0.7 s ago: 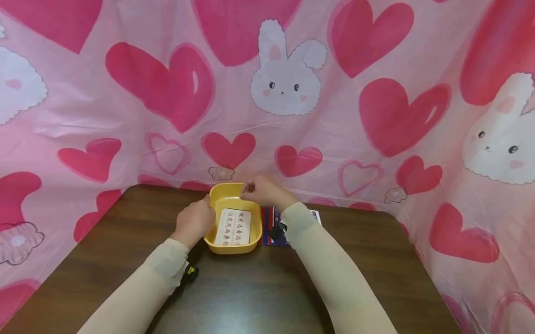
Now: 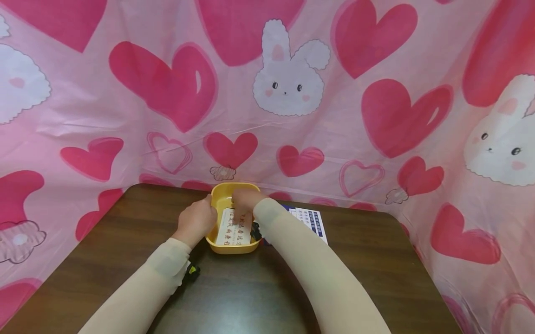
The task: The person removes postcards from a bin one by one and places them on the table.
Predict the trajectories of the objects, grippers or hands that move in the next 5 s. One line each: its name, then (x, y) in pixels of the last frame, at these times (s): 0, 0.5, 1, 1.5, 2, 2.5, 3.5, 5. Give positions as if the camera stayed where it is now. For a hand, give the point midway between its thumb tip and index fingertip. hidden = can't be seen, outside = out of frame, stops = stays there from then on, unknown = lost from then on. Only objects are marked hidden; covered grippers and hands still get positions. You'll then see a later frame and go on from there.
cream postcard with gold calligraphy: (235, 227) (234, 228) (233, 221) (242, 201) (277, 194) (308, 202) (318, 226) (314, 226)
right hand: (233, 219) (237, 222) (231, 207) (243, 183) (282, 175) (311, 181) (314, 209) (299, 202)

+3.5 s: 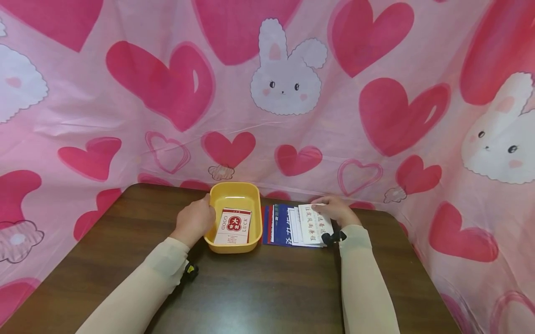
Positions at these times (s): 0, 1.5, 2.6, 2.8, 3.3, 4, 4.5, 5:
white Good Luck postcard with red emblem: (233, 226) (233, 226) (233, 226) (233, 226) (232, 226) (239, 205) (267, 195) (291, 197)
right hand: (312, 208) (298, 201) (227, 206) (226, 217) (229, 220) (242, 188) (276, 176) (298, 178)

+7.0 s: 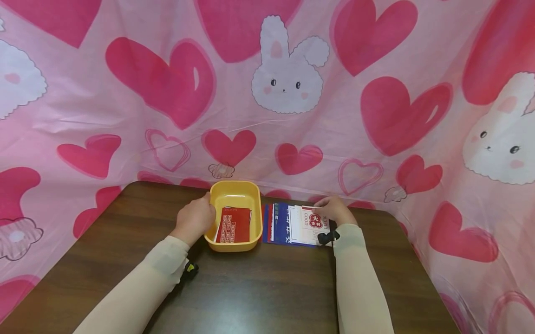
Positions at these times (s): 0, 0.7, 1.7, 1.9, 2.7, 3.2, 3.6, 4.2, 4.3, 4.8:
red postcard with small dense text: (234, 225) (234, 225) (234, 225) (234, 225) (233, 226) (233, 223) (242, 206) (281, 190) (287, 191) (322, 204)
right hand: (315, 212) (314, 211) (289, 191) (263, 192) (231, 217) (231, 213) (244, 187) (291, 173) (297, 173) (321, 183)

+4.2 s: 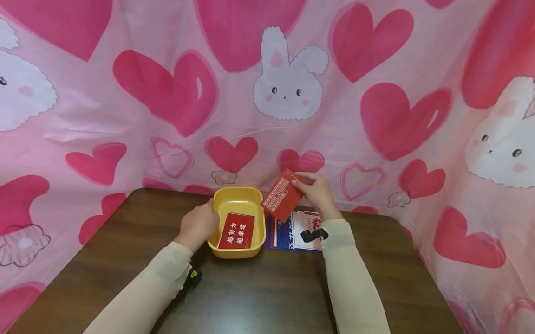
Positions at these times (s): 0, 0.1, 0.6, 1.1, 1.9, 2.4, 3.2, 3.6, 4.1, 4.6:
red postcard with small dense text: (283, 195) (289, 196) (324, 209) (327, 223) (321, 230) stops
right hand: (293, 178) (299, 178) (323, 187) (324, 205) (320, 216) (319, 216) (320, 213) (306, 199) (269, 205) (230, 208)

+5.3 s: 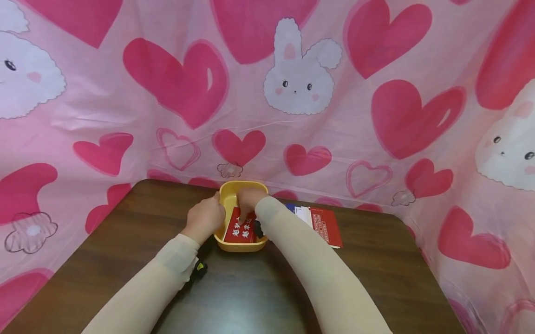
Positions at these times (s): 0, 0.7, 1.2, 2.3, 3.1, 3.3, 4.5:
red postcard with large white characters: (241, 225) (242, 218) (253, 200) (322, 207) (335, 221) (333, 222) (326, 226)
right hand: (237, 219) (238, 198) (261, 180) (325, 186) (332, 202) (329, 204) (324, 212)

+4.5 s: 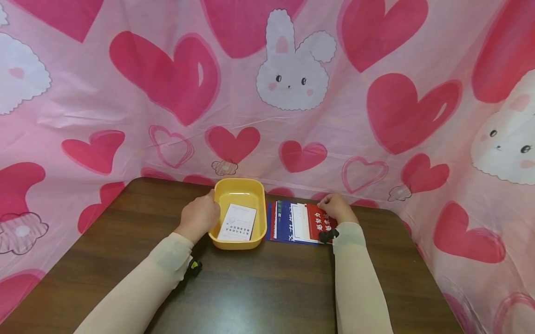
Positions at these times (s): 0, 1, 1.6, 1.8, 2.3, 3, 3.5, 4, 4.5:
white postcard with small dark text: (237, 223) (237, 223) (237, 223) (237, 223) (235, 223) (236, 219) (237, 219) (248, 204) (285, 197)
right hand: (320, 208) (295, 190) (235, 201) (227, 207) (231, 216) (228, 209) (232, 203) (249, 185) (284, 176)

